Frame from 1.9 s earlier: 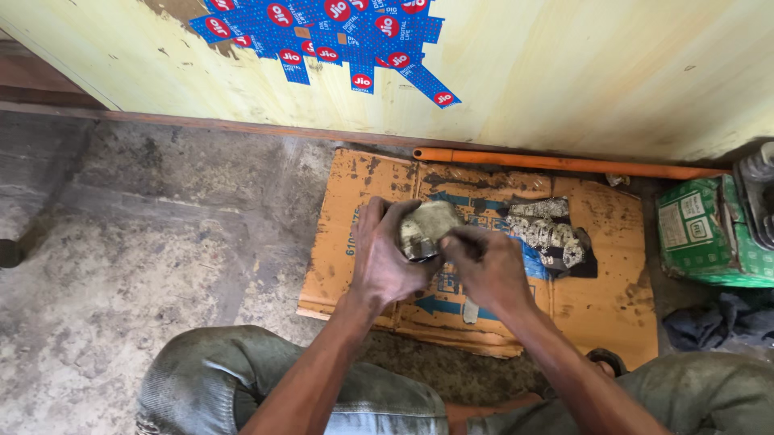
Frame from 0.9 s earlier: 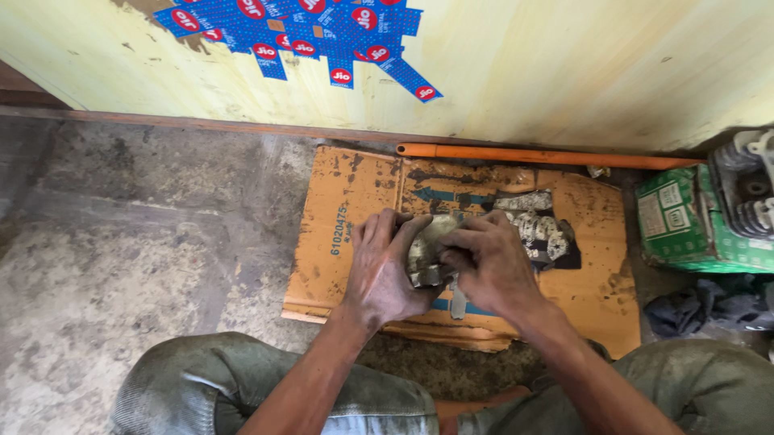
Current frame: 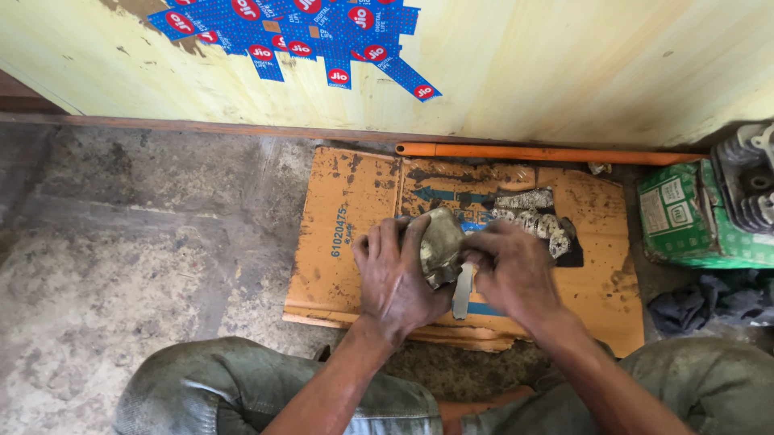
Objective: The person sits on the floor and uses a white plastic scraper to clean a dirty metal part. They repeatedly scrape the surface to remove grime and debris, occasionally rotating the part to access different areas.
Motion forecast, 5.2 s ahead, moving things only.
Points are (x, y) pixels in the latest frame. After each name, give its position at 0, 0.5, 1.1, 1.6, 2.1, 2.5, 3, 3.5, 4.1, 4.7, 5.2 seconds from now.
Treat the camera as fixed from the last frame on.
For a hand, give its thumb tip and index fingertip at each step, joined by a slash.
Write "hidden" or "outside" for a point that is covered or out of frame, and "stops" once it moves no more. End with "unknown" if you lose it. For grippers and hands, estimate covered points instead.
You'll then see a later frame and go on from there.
grimy metal engine cover: (437, 248) (437, 251) (445, 253) (446, 249) (428, 237) (431, 234) (434, 236) (431, 233) (433, 223) (355, 247) (362, 247)
dark sandpaper strip: (478, 250) (486, 249) (495, 246) (487, 249) (483, 242) (488, 246) (488, 240) (484, 246) (492, 224) (432, 281) (432, 277)
left hand: (441, 280)/(420, 216) (451, 287)/(425, 219) (457, 292)/(433, 222) (461, 284)/(433, 217) (444, 263)/(407, 201) (451, 256)/(412, 199) (447, 263)/(417, 204) (448, 259)/(417, 199) (445, 260)/(421, 190) (418, 273)/(391, 209) (400, 260)/(393, 220)
right hand: (467, 255)/(461, 249) (467, 255)/(466, 251) (477, 249)/(476, 241) (463, 258)/(457, 252) (461, 234)/(464, 223) (465, 249)/(466, 236) (470, 232)/(471, 224) (461, 247)/(461, 238) (474, 224)/(478, 220) (422, 259)/(423, 256) (433, 263)/(429, 250)

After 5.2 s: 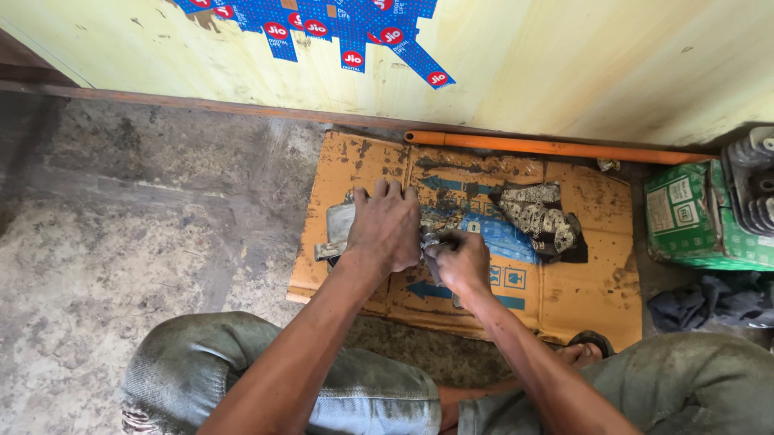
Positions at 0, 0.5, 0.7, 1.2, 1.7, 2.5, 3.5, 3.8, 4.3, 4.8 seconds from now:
dark sandpaper strip: (435, 265) (433, 257) (434, 263) (432, 265) (432, 263) (439, 250) (440, 250) (433, 245) hidden hidden
right hand: (436, 251)/(433, 238) (437, 242)/(434, 231) (432, 245)/(430, 243) (431, 247)/(428, 239) (434, 249)/(432, 239) (427, 244)/(431, 247) (452, 218)/(459, 225) (442, 227)/(446, 225) (433, 222)/(437, 208) (459, 202)/(460, 198)

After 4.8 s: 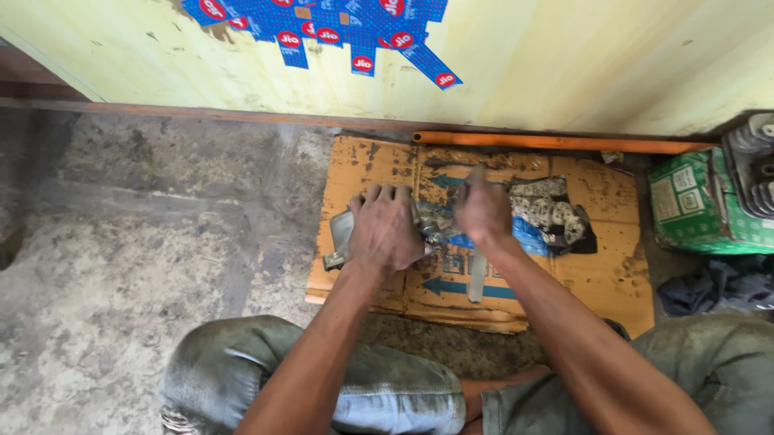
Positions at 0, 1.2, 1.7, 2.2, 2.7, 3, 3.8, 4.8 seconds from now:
grimy metal engine cover: (377, 234) (415, 220) stops
dark sandpaper strip: hidden (486, 232) (465, 231) (468, 221) (480, 208) (479, 211) (482, 220) (478, 222)
left hand: (417, 241)/(403, 207) (427, 274)/(425, 193) (433, 269)/(440, 195) (433, 272)/(445, 197) (434, 266)/(441, 191) (436, 266)/(439, 191) (433, 266)/(439, 191) (440, 268)/(441, 192)
right hand: (469, 198)/(470, 194) (484, 214)/(487, 215) (469, 219)/(471, 220) (468, 225)/(480, 204) (473, 225)/(483, 203) (472, 223)/(473, 222) (467, 233)/(472, 228) (478, 229)/(474, 224)

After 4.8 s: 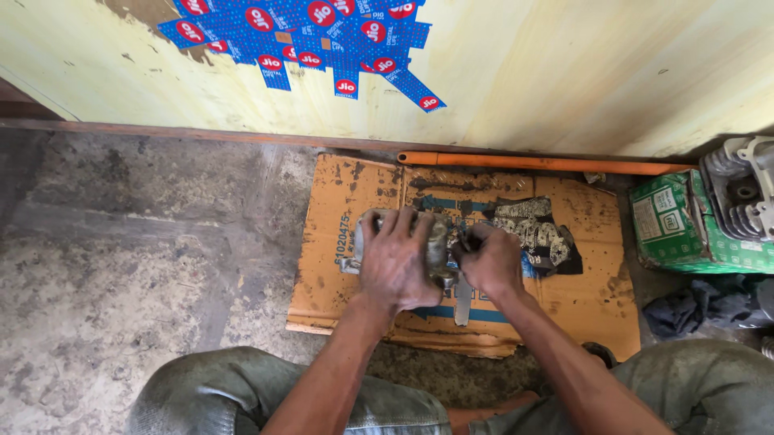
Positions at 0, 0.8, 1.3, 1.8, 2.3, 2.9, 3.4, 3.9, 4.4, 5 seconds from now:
flat white scraper blade: (463, 295) (471, 264) (476, 280) (486, 276) (519, 213) (500, 207) (475, 194) (493, 201) (478, 197) (492, 202)
dark sandpaper strip: (466, 243) (469, 309) (486, 328) stops
left hand: (428, 292)/(427, 215) (422, 283)/(420, 211) (425, 279)/(420, 209) (423, 281)/(420, 210) (420, 279)/(418, 207) (425, 279)/(420, 211) (428, 286)/(422, 209) (427, 282)/(420, 209) stops
right hand: (466, 250)/(462, 245) (473, 282)/(483, 277) (491, 289)/(493, 268) (501, 277)/(501, 258) (508, 213)/(512, 203) (469, 240)/(466, 242) (461, 237)/(460, 235) (463, 237)/(460, 236) (459, 240)/(456, 241) (458, 238)/(455, 235)

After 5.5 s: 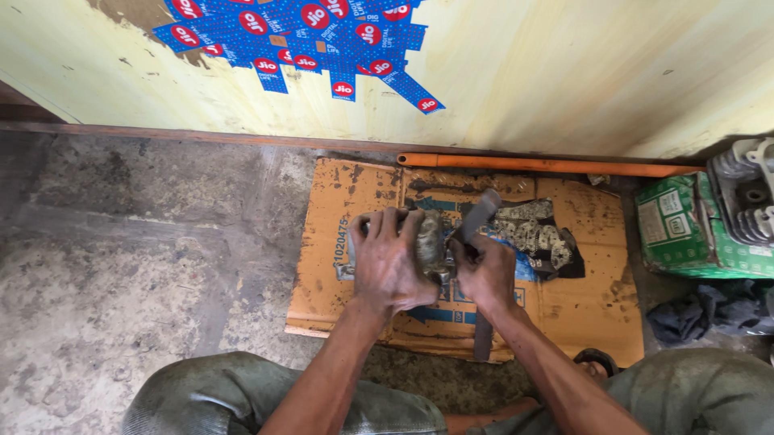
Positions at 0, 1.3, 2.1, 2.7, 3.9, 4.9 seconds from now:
grimy metal engine cover: (404, 248) (395, 227) (397, 226) stops
flat white scraper blade: (476, 219) (500, 200) (477, 201) (464, 208) (485, 194) (467, 215)
left hand: (422, 286)/(415, 214) (411, 247)/(406, 195) (415, 248)/(417, 195) (421, 249)/(420, 187) (414, 240)/(424, 198) (437, 250)/(429, 202)
right hand: (456, 244)/(454, 242) (462, 223)/(461, 226) (461, 224)/(459, 221) (452, 246)/(451, 239) (470, 216)/(464, 217) (453, 241)/(452, 241)

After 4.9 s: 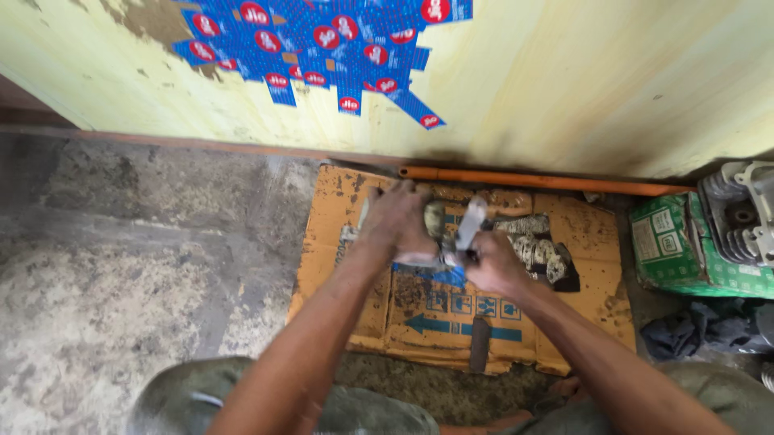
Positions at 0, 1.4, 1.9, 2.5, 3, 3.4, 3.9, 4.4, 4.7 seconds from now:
grimy metal engine cover: (406, 232) (399, 234) (401, 275) (406, 287) (416, 290) stops
flat white scraper blade: (469, 226) (514, 212) (488, 207) (492, 206) (477, 215) (482, 227) (481, 228) (491, 224) (493, 226)
left hand: (439, 258)/(433, 211) (412, 259)/(419, 199) (435, 322)/(387, 244) (458, 335)/(426, 214) (444, 318)/(430, 218) stops
right hand: (455, 251)/(455, 250) (479, 228)/(479, 235) (449, 222)/(444, 224) (450, 222)/(447, 218) (447, 233)/(444, 230) (450, 235)/(446, 229) (447, 237)/(443, 229) (452, 230)/(450, 226) (450, 234)/(449, 229)

